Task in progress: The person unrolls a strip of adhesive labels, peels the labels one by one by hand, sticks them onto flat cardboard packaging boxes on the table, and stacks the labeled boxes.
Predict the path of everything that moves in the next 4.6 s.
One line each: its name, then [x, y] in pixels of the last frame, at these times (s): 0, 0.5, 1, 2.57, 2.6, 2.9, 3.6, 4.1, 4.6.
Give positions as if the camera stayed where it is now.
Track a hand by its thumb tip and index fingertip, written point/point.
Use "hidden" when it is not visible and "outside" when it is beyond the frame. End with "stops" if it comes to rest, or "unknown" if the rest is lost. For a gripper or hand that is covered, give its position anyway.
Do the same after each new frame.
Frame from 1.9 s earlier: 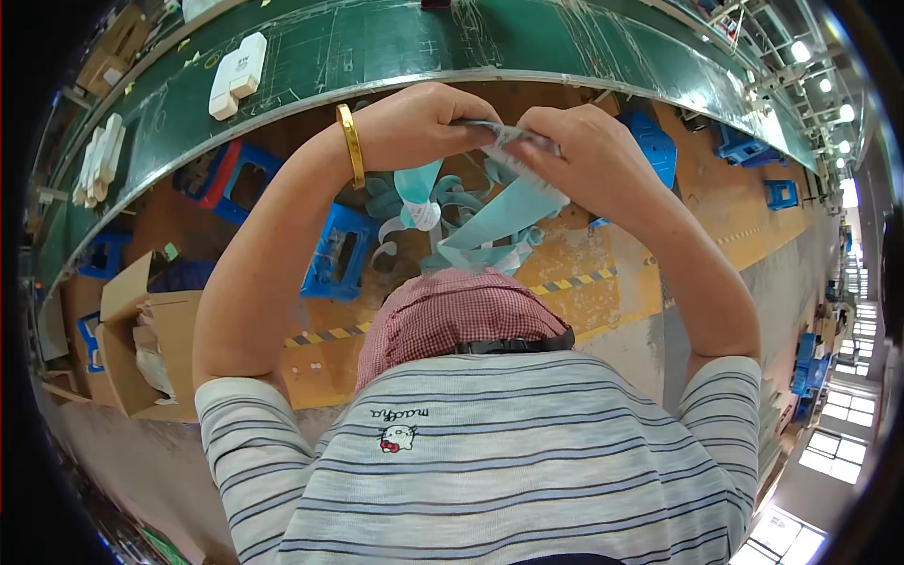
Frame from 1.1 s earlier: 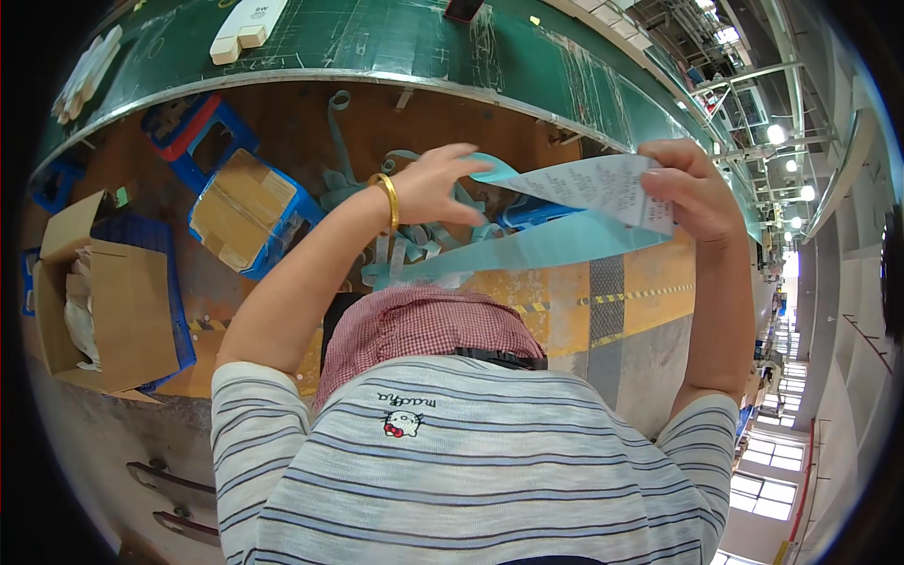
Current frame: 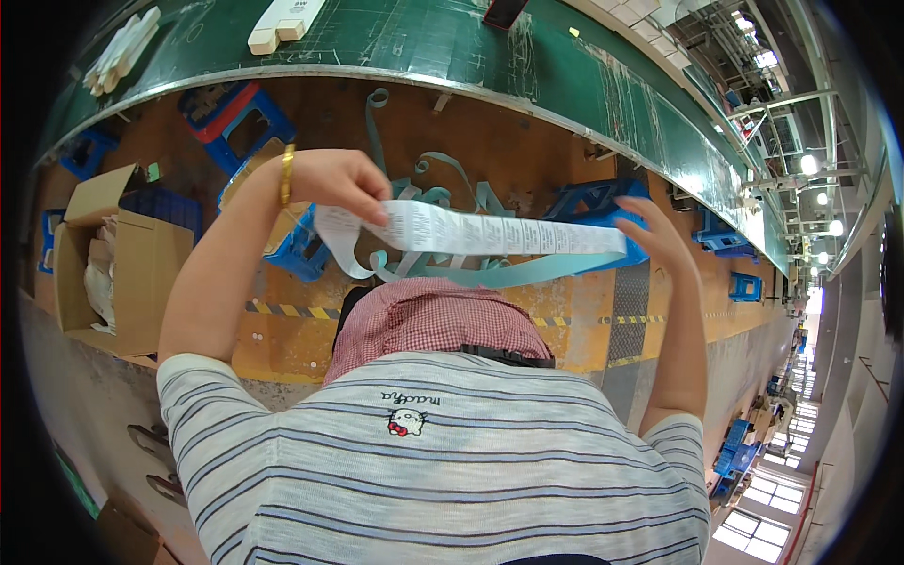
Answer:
strip of labels on blue backing: [480, 234] [479, 244] [522, 241] [436, 259] [437, 274] [342, 308] [255, 247] [210, 146] [286, 33]
left hand: [387, 226]/[377, 226] [450, 192]/[458, 176] [467, 232]/[482, 218] [317, 281]/[317, 279] [350, 293]/[347, 289] [321, 309]/[318, 297] [159, 288]/[161, 285] [156, 179]/[153, 171] [235, 36]/[232, 44]
right hand: [623, 222]/[622, 203] [492, 244]/[495, 256] [541, 226]/[542, 236] [549, 203]/[549, 181] [503, 219]/[501, 191] [373, 317]/[386, 302] [454, 219]/[473, 218] [209, 110]/[214, 94] [327, 23]/[327, 32]

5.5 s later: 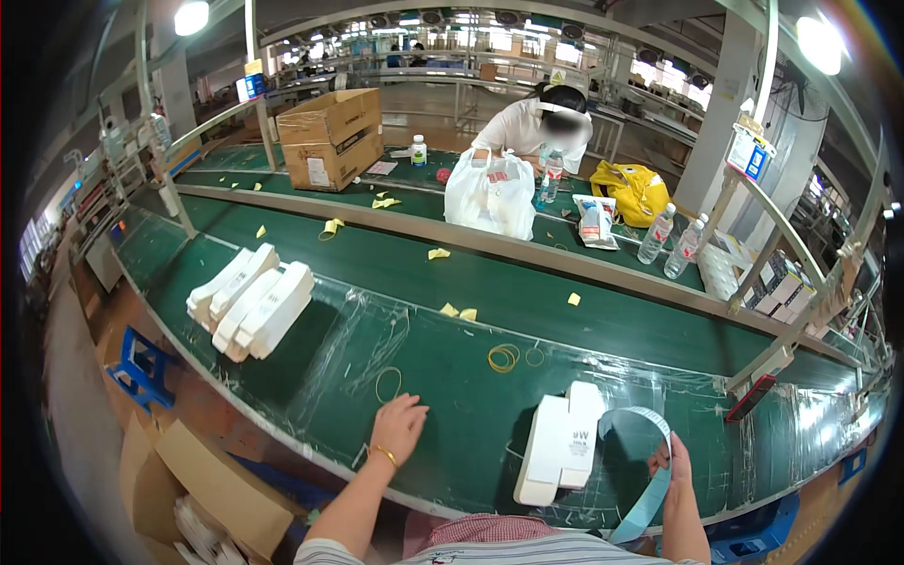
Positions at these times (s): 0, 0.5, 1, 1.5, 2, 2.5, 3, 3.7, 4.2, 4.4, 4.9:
strip of labels on blue backing: [658, 459] [636, 435] [641, 467] [638, 463] [631, 440] [645, 484] [606, 491] [639, 497] [625, 508] [623, 502] [603, 517]
stack of flat white 9W boxes: [558, 446] [558, 446] [558, 446] [558, 446] [558, 446] [558, 446] [558, 446] [552, 443] [556, 468] [562, 468] [562, 460]
flat white 9W box: [561, 442] [561, 442] [561, 442] [561, 442] [561, 442] [561, 442] [561, 442] [561, 442] [567, 465] [576, 467] [567, 459]
right hand: [674, 434]/[667, 447] [669, 439]/[664, 447] [665, 438]/[661, 446] [661, 437]/[658, 446] [663, 429]/[655, 436] [662, 445]/[652, 444] [616, 520]/[614, 511] [648, 500]/[646, 495] [629, 519]/[628, 515] [628, 514]/[626, 510] [614, 524]/[611, 517]

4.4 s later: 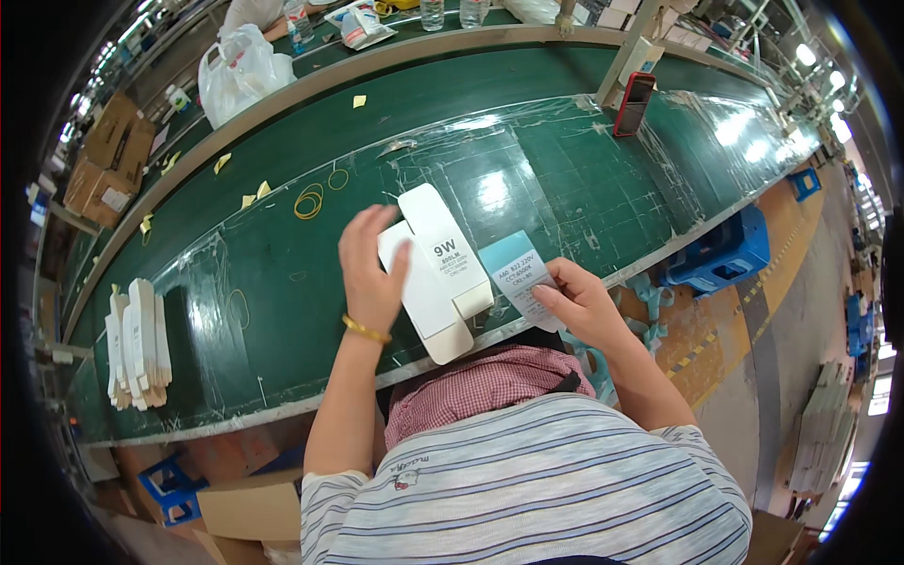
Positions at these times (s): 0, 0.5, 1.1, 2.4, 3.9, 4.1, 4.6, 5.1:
strip of labels on blue backing: [523, 280] [504, 313] [479, 305] [538, 289] [488, 314] [479, 316] [474, 307] [478, 314]
left hand: [399, 242]/[381, 212] [488, 317]/[495, 287] [470, 317]/[469, 296] [470, 317]/[475, 289] [461, 301]/[463, 285] [450, 298]/[445, 272] [428, 304]/[433, 285] unknown
right hand: [538, 293]/[534, 287] [523, 315]/[517, 306] [490, 313]/[493, 302] [534, 271]/[526, 270] [489, 310]/[490, 307] [483, 310]/[477, 315] [473, 296]/[467, 306] [474, 295]/[469, 308]

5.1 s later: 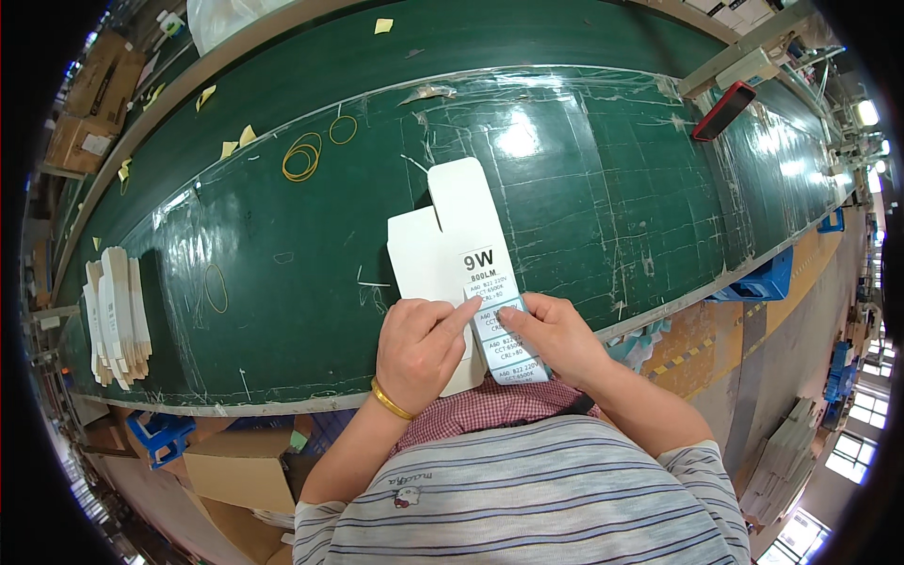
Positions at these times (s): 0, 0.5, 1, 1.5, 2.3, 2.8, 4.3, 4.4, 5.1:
strip of labels on blue backing: [504, 333] [502, 337] [502, 335] [504, 337] [479, 356] [478, 336] [552, 330] [549, 332] [549, 360]
flat white 9W box: [452, 271] [452, 271] [452, 271] [452, 271] [452, 271] [452, 271] [347, 230] [266, 236] [258, 267]
right hand: [505, 313]/[494, 321] [504, 313]/[494, 325] [501, 316]/[493, 323] [500, 317]/[497, 327] [495, 386]/[487, 375] [485, 363]/[479, 358] [560, 360]/[544, 346] [558, 366]/[543, 350] [550, 378]/[566, 317]

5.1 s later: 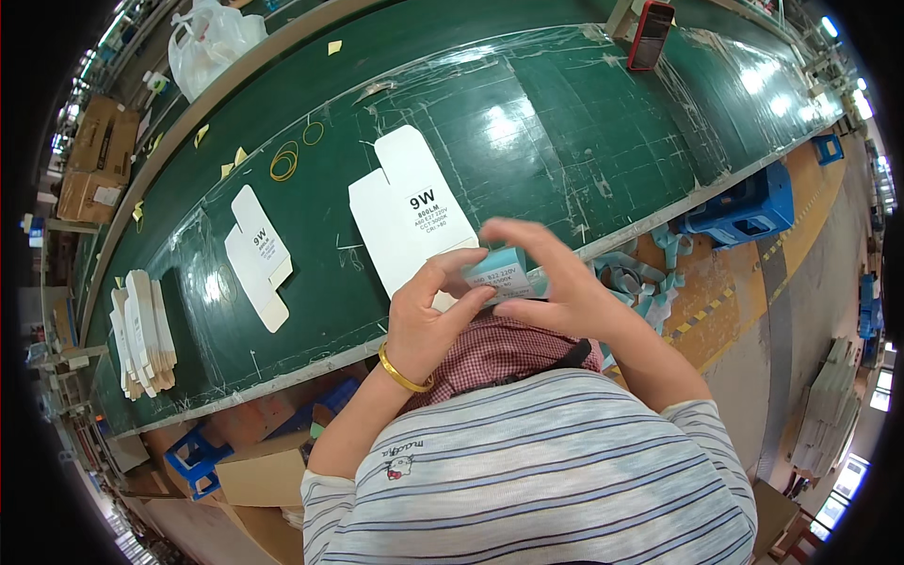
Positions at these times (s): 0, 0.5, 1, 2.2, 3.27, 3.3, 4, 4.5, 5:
strip of labels on blue backing: [500, 277] [473, 268] [470, 267] [474, 269] [469, 273] [470, 272] [468, 271] [471, 273] [478, 293]
left hand: [488, 296]/[481, 252] [461, 280]/[459, 258] [453, 273]/[456, 257] [462, 279]/[462, 268] [415, 277]/[428, 247] [415, 278]/[428, 247] [419, 269]/[433, 234] [424, 263]/[443, 227] [423, 250]/[445, 221]
right hand: [504, 294]/[502, 229] [485, 274]/[499, 274] [481, 273]/[496, 269] [477, 272]/[494, 271] [469, 255]/[464, 266] [469, 255]/[463, 266] [468, 255]/[464, 271] [467, 258]/[467, 278] [501, 313]/[489, 320]

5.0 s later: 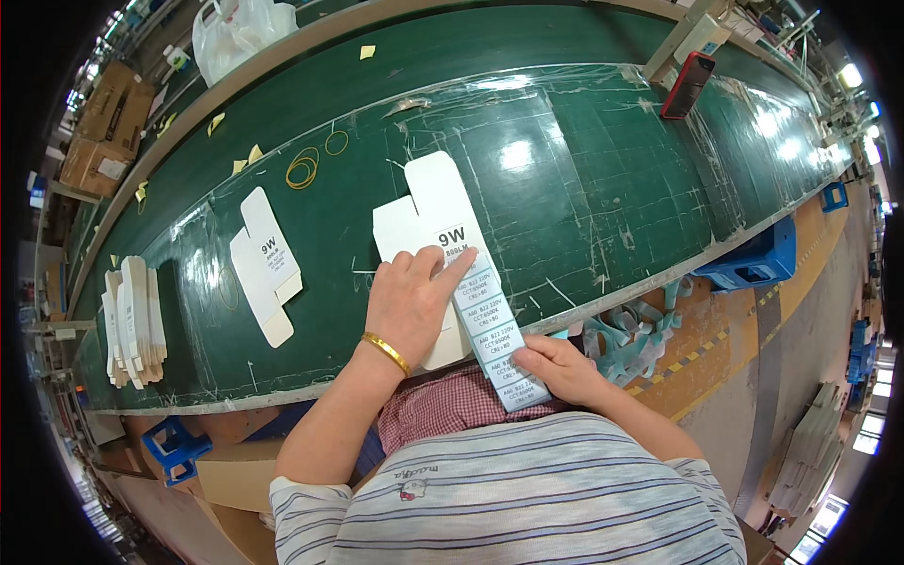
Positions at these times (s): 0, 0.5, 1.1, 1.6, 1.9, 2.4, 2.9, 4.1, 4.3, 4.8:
strip of labels on blue backing: [496, 333] [495, 332] [496, 373] [503, 350] [519, 340] [506, 335] [523, 342] [494, 319] stops
flat white 9W box: [432, 240] [432, 240] [432, 240] [432, 240] [435, 243] [255, 268] stops
left hand: [444, 284]/[470, 257] [442, 277]/[471, 253] [442, 289]/[458, 260] [469, 300]/[462, 257] [480, 281]/[474, 266] [290, 288]/[287, 267] [508, 352]/[504, 317] [430, 293]/[433, 271] [425, 300]/[433, 283] unknown
right hand: [517, 355]/[501, 359] [499, 341]/[492, 321] [529, 366]/[520, 367] [531, 370]/[514, 362] [538, 365]/[520, 354] [526, 360]/[508, 350] [554, 359]/[573, 276] [493, 304]/[482, 309] [491, 288]/[480, 299] [494, 287]/[484, 300]

